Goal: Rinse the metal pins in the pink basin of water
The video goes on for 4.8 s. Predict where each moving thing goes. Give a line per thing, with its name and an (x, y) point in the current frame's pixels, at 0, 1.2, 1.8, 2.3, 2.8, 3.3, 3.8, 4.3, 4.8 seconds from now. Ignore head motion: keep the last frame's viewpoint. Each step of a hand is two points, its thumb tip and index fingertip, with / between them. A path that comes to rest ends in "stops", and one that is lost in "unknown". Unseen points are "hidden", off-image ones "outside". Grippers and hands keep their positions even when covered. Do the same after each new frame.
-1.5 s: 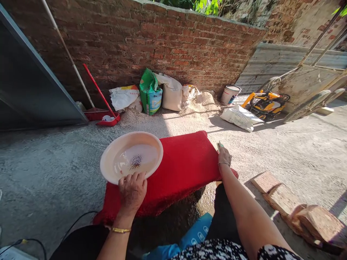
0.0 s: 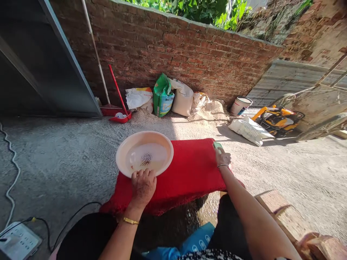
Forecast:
light green scrub brush: (219, 147) hidden (204, 179) (233, 178) (238, 177) (236, 171) (234, 164) (166, 192) (177, 180)
left hand: (153, 176)/(155, 174) (154, 176)/(155, 174) (154, 175)/(155, 173) (154, 175)/(155, 172) (153, 175)/(154, 170) (155, 175)/(156, 170) (155, 177)/(156, 171) (146, 174)/(147, 173) (149, 177)/(149, 175)

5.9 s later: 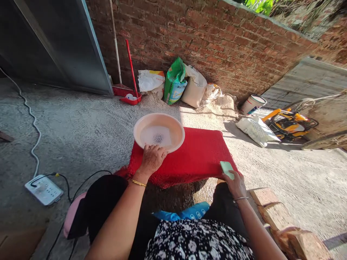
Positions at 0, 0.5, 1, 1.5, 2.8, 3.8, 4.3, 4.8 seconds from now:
light green scrub brush: (228, 170) (176, 173) (238, 175) (214, 170) (245, 172) (239, 166) (236, 163) (230, 157)
left hand: (167, 152)/(165, 152) (166, 150)/(164, 150) (166, 151)/(164, 150) (167, 150)/(164, 150) (166, 150)/(164, 151) (166, 151)/(163, 151) (166, 152)/(163, 148) (159, 154)/(157, 148)
right hand: (221, 172)/(226, 170) (176, 183)/(177, 173) (233, 178)/(238, 176) (212, 176)/(214, 172) (241, 172)/(244, 175) unknown

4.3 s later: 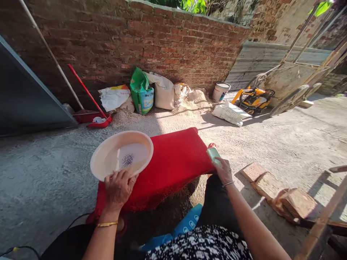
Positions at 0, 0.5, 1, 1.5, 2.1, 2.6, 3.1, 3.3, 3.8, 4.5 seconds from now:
light green scrub brush: (214, 156) (207, 152) (208, 145) (206, 146) (204, 147) (203, 147) (210, 149) (213, 152) (200, 160) (213, 154)
left hand: (136, 175)/(133, 171) (131, 179)/(128, 173) (129, 178)/(125, 173) stops
right hand: (213, 161)/(215, 159) (207, 157)/(207, 153) (209, 147)/(208, 148) unknown

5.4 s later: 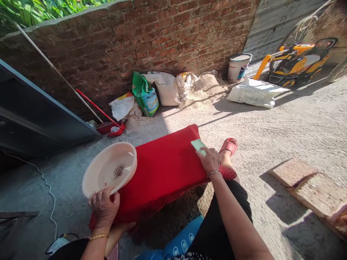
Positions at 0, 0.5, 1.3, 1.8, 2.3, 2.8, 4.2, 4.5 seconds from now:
light green scrub brush: (199, 147) (205, 158) (217, 177) (214, 183) (207, 191) (200, 200) (197, 189) (194, 200)
left hand: (115, 192)/(112, 188) (117, 191)/(113, 188) (118, 191)/(115, 187) (119, 191)/(117, 186) stops

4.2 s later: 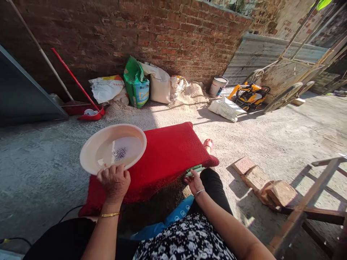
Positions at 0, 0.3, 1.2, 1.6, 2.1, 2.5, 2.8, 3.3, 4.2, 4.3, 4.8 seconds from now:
light green scrub brush: (194, 171) (190, 180) (174, 179) (165, 179) (219, 160) (165, 181) (201, 163) (167, 178) (163, 183) (149, 192) (198, 174)
right hand: (190, 170)/(190, 171) (187, 175)/(188, 179) unknown

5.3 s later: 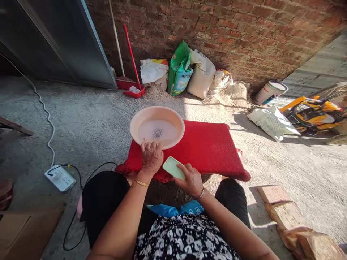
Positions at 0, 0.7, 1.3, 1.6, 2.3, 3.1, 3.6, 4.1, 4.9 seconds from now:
light green scrub brush: (175, 168) (229, 165) (200, 159) (245, 166) (196, 156) (173, 162) (240, 157) (191, 161) (253, 168)
right hand: (176, 178)/(178, 166) (224, 170)/(231, 165) (200, 166)/(204, 158) (238, 167)/(246, 166) (196, 164)/(199, 156) (174, 172)/(176, 161) (235, 161)/(242, 160) (190, 169)/(192, 161) (246, 168)/(252, 170)

